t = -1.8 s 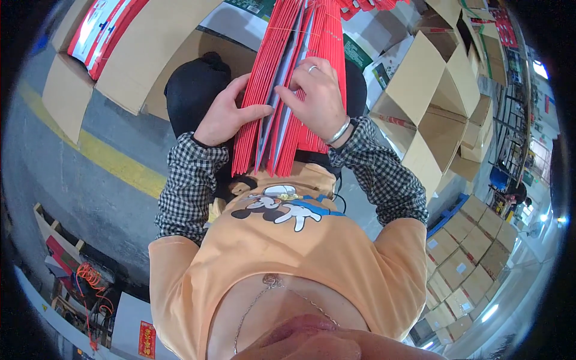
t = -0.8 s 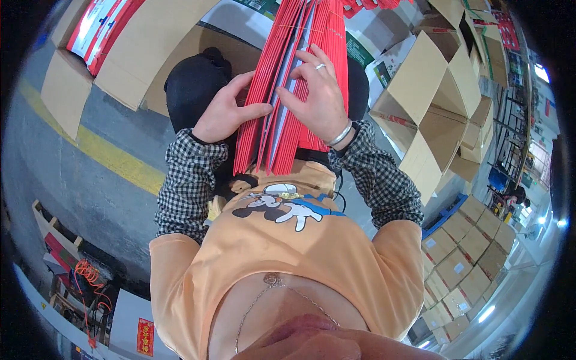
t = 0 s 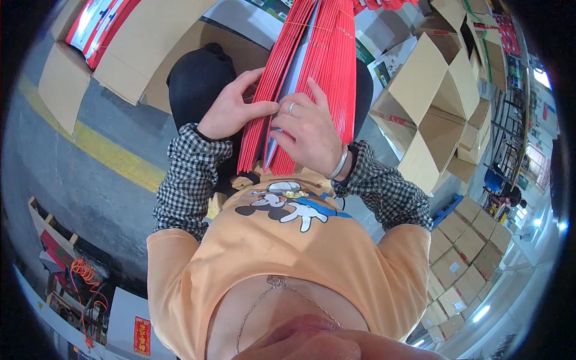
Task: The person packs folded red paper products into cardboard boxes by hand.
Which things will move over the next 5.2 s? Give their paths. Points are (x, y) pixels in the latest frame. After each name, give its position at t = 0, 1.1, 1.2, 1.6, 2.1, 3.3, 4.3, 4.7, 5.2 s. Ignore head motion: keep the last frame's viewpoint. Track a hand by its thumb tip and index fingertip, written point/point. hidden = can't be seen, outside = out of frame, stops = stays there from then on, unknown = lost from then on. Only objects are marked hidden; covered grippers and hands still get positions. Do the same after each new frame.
banded bundle of red folded cartons: (292, 79) (290, 80) (290, 81) (289, 82) (289, 79) (271, 74) (270, 73) (271, 72) (277, 74)
left hand: (276, 107)/(272, 73) (277, 101)/(273, 74) (277, 101)/(272, 74) (274, 100)/(272, 77) (272, 100)/(269, 78) (255, 98)/(256, 81) (256, 97)/(256, 80) (257, 97)/(257, 79) (264, 96)/(261, 76)
right hand: (277, 136)/(279, 129) (273, 130)/(274, 127) (272, 130)/(274, 128) (272, 132)/(274, 126) (280, 124)/(282, 120) (411, 100)/(404, 100) (412, 106)/(409, 102) (398, 101)/(394, 102) (283, 81)/(274, 69)

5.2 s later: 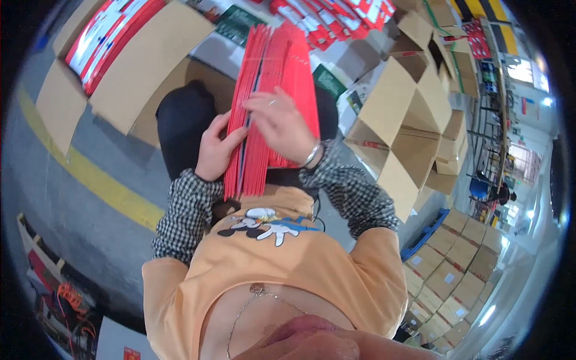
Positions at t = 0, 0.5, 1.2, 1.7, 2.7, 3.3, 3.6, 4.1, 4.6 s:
banded bundle of red folded cartons: (254, 110) (267, 115) (266, 115) (265, 116) (268, 115) (271, 116) (266, 114) (268, 104) (241, 100)
banded bundle of red folded cartons: (300, 85) (300, 85) (300, 85) (300, 85) (300, 85) (300, 85) (302, 91) (300, 88) (289, 92)
left hand: (244, 130)/(240, 112) (252, 135)/(250, 113) (253, 136)/(249, 112) (253, 137)/(249, 111) (254, 137)/(250, 114) (252, 138)/(251, 115) (252, 124)/(241, 97) (280, 128)/(251, 91) (252, 129)/(224, 94)
right hand: (259, 116)/(251, 105) (255, 118)/(272, 117) (273, 123)/(255, 100) (264, 121)/(268, 107) (262, 123)/(271, 108) (262, 123)/(274, 113) (285, 113)/(281, 87) (307, 115)/(289, 93) (303, 128)/(279, 106)

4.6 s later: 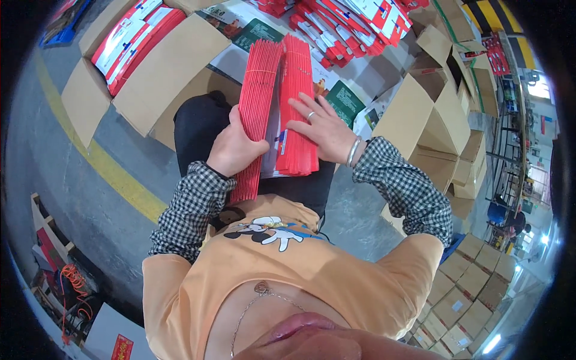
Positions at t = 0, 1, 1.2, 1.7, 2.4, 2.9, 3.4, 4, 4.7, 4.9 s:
banded bundle of red folded cartons: (255, 112) (202, 131) (206, 131) (111, 58) hidden hidden hidden hidden hidden hidden
banded bundle of red folded cartons: (296, 106) (204, 209) (208, 209) (159, 116) (134, 37) (129, 41) (131, 40) (131, 41) (132, 35) (132, 35)
left hand: (263, 142)/(238, 106) (134, 152)/(151, 140) (139, 155)/(151, 140) (78, 129)/(66, 108) (114, 92)/(104, 83) (130, 84)/(110, 78) (129, 82)/(108, 82) (118, 89)/(103, 90) (264, 99)/(263, 86) (258, 100)/(254, 90)
right hand: (314, 143)/(291, 120) (250, 75)/(243, 78) (258, 90)/(257, 86) (193, 7)/outside (199, 17)/(201, 3) (174, 19)/(180, 19) (177, 27)/(184, 20) (204, 24)/(207, 19) (372, 25)/(351, 29) (368, 16)/(350, 16)

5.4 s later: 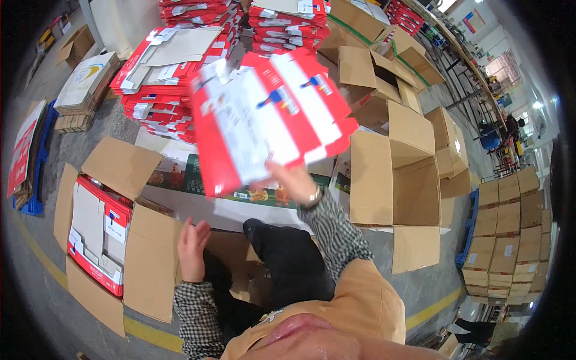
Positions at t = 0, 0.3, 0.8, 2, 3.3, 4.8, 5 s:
banded bundle of red and white folded cartons: (256, 126) (228, 214) (184, 223) (151, 266) (203, 310) (238, 271) (233, 277)
banded bundle of red and white folded cartons: (315, 90) (315, 90) (280, 87) (201, 226) (255, 307) (263, 285) (260, 288)
left hand: (190, 227)/(195, 218) (168, 237)/(174, 222) (144, 253)/(141, 240) (164, 249)/(157, 233) (219, 317)/(190, 286) (270, 288)/(218, 265) (262, 288)/(213, 267)
right hand: (267, 160)/(258, 158) (260, 258)/(247, 244) (325, 101)/(322, 112) (300, 123)/(287, 103) (218, 272)/(228, 253) (261, 256)/(257, 226) (270, 254)/(266, 228)

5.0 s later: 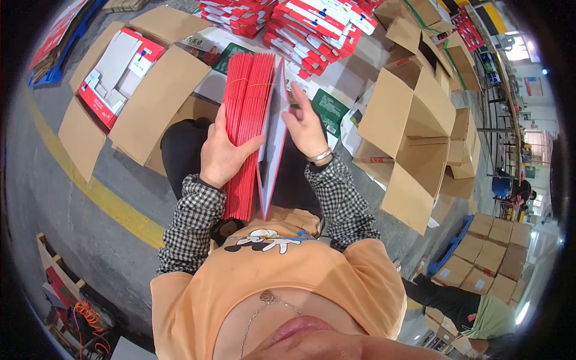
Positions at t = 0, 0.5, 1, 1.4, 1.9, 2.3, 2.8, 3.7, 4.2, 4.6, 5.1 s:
banded bundle of red and white folded cartons: (236, 121) (235, 118) (236, 116) (240, 113) (242, 114) (243, 114) (245, 115) (246, 116) (247, 116) (251, 117) (253, 120)
banded bundle of red and white folded cartons: (261, 128) (265, 126) (265, 126) (271, 126) (276, 127) (276, 126) (279, 126) (282, 127) stops
right hand: (281, 114)/(287, 90) (274, 120)/(283, 110) (273, 115)/(280, 99) (275, 115)/(287, 103) (278, 116)/(287, 107) (271, 118)/(284, 109) (272, 119)/(285, 112) (274, 120)/(283, 114) (277, 119)/(284, 110) (279, 119)/(284, 102) (279, 141)/(280, 125)

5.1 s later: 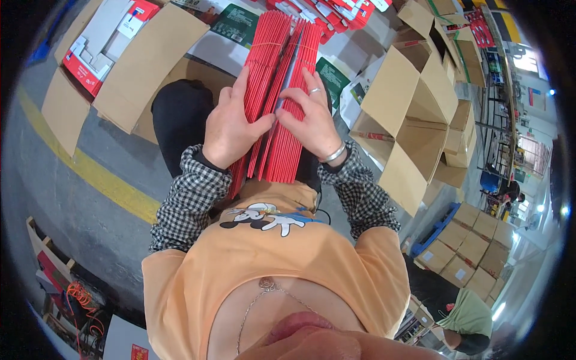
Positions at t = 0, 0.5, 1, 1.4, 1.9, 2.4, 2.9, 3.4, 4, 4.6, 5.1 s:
banded bundle of red and white folded cartons: (256, 85) (264, 95) (265, 97) (267, 97) (264, 99) (258, 97) (263, 98) (264, 99) (263, 99) (273, 98) (271, 100)
banded bundle of red and white folded cartons: (288, 99) (291, 105) (294, 104) (293, 103) (292, 106) (292, 104) (293, 105) (293, 106) (293, 104) (300, 104) (298, 104)
left hand: (270, 116)/(242, 65) (272, 121)/(252, 68) (275, 122)/(257, 70) (275, 121)/(258, 72) (274, 120)/(257, 68) (268, 119)/(252, 67) (274, 121)/(256, 69) (275, 121)/(256, 70) (275, 115)/(256, 66) (282, 115)/(265, 66) (284, 115)/(263, 65)
right hand: (283, 110)/(286, 93) (279, 138)/(282, 115) (279, 147)/(284, 117) (277, 138)/(282, 115) (285, 138)/(283, 120) (284, 138)/(280, 125) (288, 144)/(284, 138) (289, 146)/(281, 140) (282, 155)/(283, 128) (283, 145)/(290, 128) (283, 139)/(291, 124)

